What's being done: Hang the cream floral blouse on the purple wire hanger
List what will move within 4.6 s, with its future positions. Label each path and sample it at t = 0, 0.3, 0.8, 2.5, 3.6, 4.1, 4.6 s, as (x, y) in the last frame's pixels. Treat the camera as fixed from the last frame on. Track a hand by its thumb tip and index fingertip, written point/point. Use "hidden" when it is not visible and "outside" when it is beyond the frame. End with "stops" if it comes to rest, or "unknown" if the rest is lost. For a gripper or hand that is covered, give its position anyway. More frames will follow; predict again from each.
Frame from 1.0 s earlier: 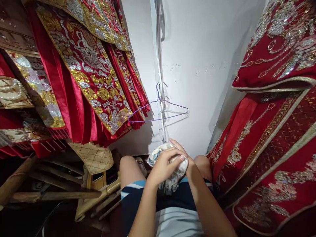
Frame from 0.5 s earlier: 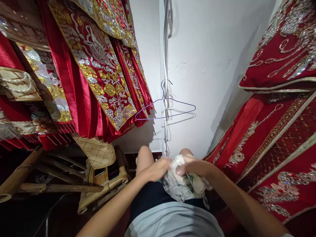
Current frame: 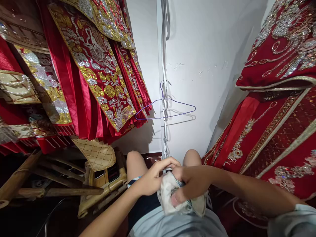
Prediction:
cream floral blouse: (177, 196) (174, 169) (162, 147) (173, 139) (162, 140) (170, 139) (165, 136)
purple wire hanger: (164, 107) (164, 107) (164, 107) (172, 100) (164, 94) (175, 106) (175, 106)
left hand: (178, 178)/(181, 171) (156, 167)/(148, 174) (138, 137)/(136, 141) (148, 109)/(146, 113) (155, 102)/(160, 103) (158, 140)/(152, 134) (162, 147)/(157, 143)
right hand: (175, 211)/(183, 203) (180, 144)/(171, 144) (176, 119)/(177, 122) (202, 103)/(192, 111) (196, 104)/(192, 109) (197, 109)/(197, 113) (165, 146)/(167, 154)

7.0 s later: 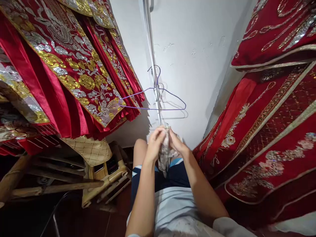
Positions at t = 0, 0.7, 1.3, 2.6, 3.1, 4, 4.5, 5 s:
cream floral blouse: (165, 149) (175, 163) (156, 139) (158, 133) (158, 136) (163, 136) (178, 121) (164, 127)
purple wire hanger: (155, 97) (155, 97) (155, 97) (155, 97) (155, 97) (163, 94) (157, 86) (155, 89)
left hand: (163, 132)/(164, 132) (161, 154)/(158, 162) (141, 137)/(138, 138) (119, 118)/(124, 115) (120, 116)/(121, 120) (145, 97)/(145, 101) (135, 101)/(136, 107) (140, 106)/(141, 100)
right hand: (168, 127)/(160, 134) (185, 153)/(174, 153) (160, 109)/(158, 108) (170, 110)/(174, 115) (171, 112)/(172, 116) (179, 109)/(173, 99) unknown

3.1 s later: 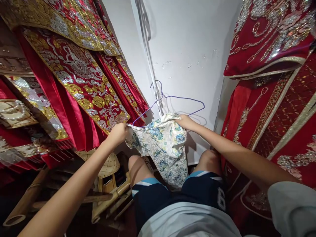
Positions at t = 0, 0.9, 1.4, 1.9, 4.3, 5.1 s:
cream floral blouse: (163, 145) (167, 145) (181, 129) (169, 136) (157, 142) (160, 140)
purple wire hanger: (166, 106) (166, 107) (160, 99) (160, 102) (154, 110) (154, 110)
left hand: (127, 128)/(128, 131) (148, 109)/(149, 113) (140, 113)/(141, 119) (144, 118)/(145, 111) (153, 151)/(155, 147) (154, 155)/(149, 151)
right hand: (174, 120)/(175, 124) (181, 118)/(174, 109) unknown

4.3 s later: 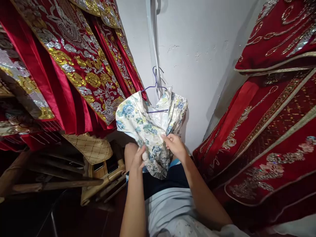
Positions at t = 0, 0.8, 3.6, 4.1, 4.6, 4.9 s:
cream floral blouse: (154, 132) (158, 130) (165, 157) (156, 143) (156, 132) (159, 130)
purple wire hanger: (156, 97) (156, 97) (156, 97) (156, 97) (161, 94) (162, 93)
left hand: (149, 141)/(151, 137) (149, 145)/(145, 141) (163, 144)/(166, 146) (132, 139)/(129, 141) (136, 103)/(137, 105) (139, 101)/(142, 100)
right hand: (161, 135)/(168, 143) (162, 141)/(163, 148) (166, 145)/(163, 143) (165, 113)/(163, 111) (167, 109)/(169, 111) (172, 106)/(174, 99)

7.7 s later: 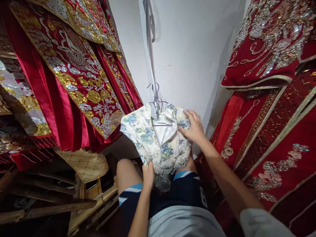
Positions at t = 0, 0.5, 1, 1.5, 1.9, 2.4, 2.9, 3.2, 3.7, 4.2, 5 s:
cream floral blouse: (159, 142) (156, 137) (161, 134) (161, 132) (162, 141) (159, 140) (167, 166) (171, 174) (159, 155) (161, 149) (159, 150)
purple wire hanger: (157, 111) (157, 111) (157, 111) (157, 111) (157, 111) (157, 111) (157, 111) (157, 111) (157, 111) (157, 111) (165, 108)
right hand: (180, 127)/(182, 115) (163, 147)/(166, 154) (162, 152)/(165, 157) (161, 107)/(160, 112) (161, 112)/(162, 118) (163, 144)/(165, 151) (167, 146)/(162, 155) (167, 167)/(162, 160) (168, 122)/(168, 119) (172, 124)/(177, 126) (178, 126)/(173, 119)

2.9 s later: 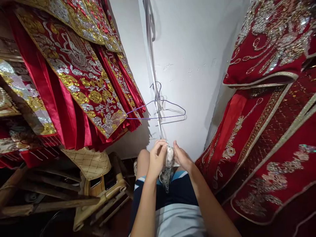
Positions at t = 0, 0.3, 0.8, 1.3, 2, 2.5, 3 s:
cream floral blouse: (167, 166) (171, 174) (160, 155) (161, 149) (160, 149) (167, 136) (164, 140)
purple wire hanger: (157, 109) (157, 109) (157, 109) (157, 109) (166, 107) (160, 100) (159, 103)
left hand: (164, 144)/(167, 148) (166, 161)/(168, 162) (131, 151)/(134, 149) (131, 135)/(133, 138) (142, 113)/(141, 116) (132, 112)/(132, 116) (137, 117)/(142, 108)
right hand: (167, 145)/(162, 154) (167, 166)/(162, 160) (169, 121)/(169, 119) (173, 123)/(178, 126) (179, 126)/(173, 118) (187, 100)/(181, 108) (199, 106)/(189, 108)

